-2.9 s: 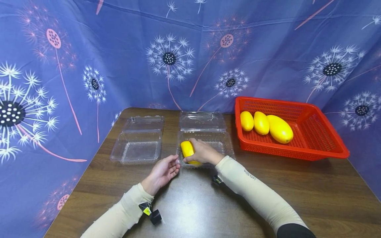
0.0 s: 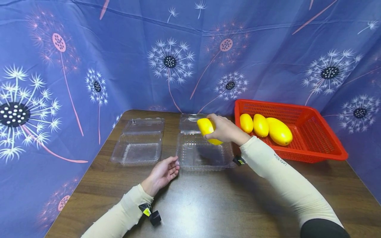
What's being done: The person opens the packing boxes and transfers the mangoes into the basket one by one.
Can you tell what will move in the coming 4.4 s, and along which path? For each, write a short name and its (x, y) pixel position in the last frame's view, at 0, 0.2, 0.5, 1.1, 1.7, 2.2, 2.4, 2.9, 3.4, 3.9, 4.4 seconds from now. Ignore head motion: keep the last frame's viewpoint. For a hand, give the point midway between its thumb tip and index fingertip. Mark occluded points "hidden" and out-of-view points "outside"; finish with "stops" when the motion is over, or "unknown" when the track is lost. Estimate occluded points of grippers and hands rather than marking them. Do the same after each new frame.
large yellow mango: (209, 131) (215, 128) (224, 124) (245, 123) (257, 128) (255, 133) (254, 135) (252, 137) stops
right hand: (210, 127) (215, 125) (225, 120) (246, 118) (257, 125) (257, 131) (255, 133) (256, 138) (258, 138) stops

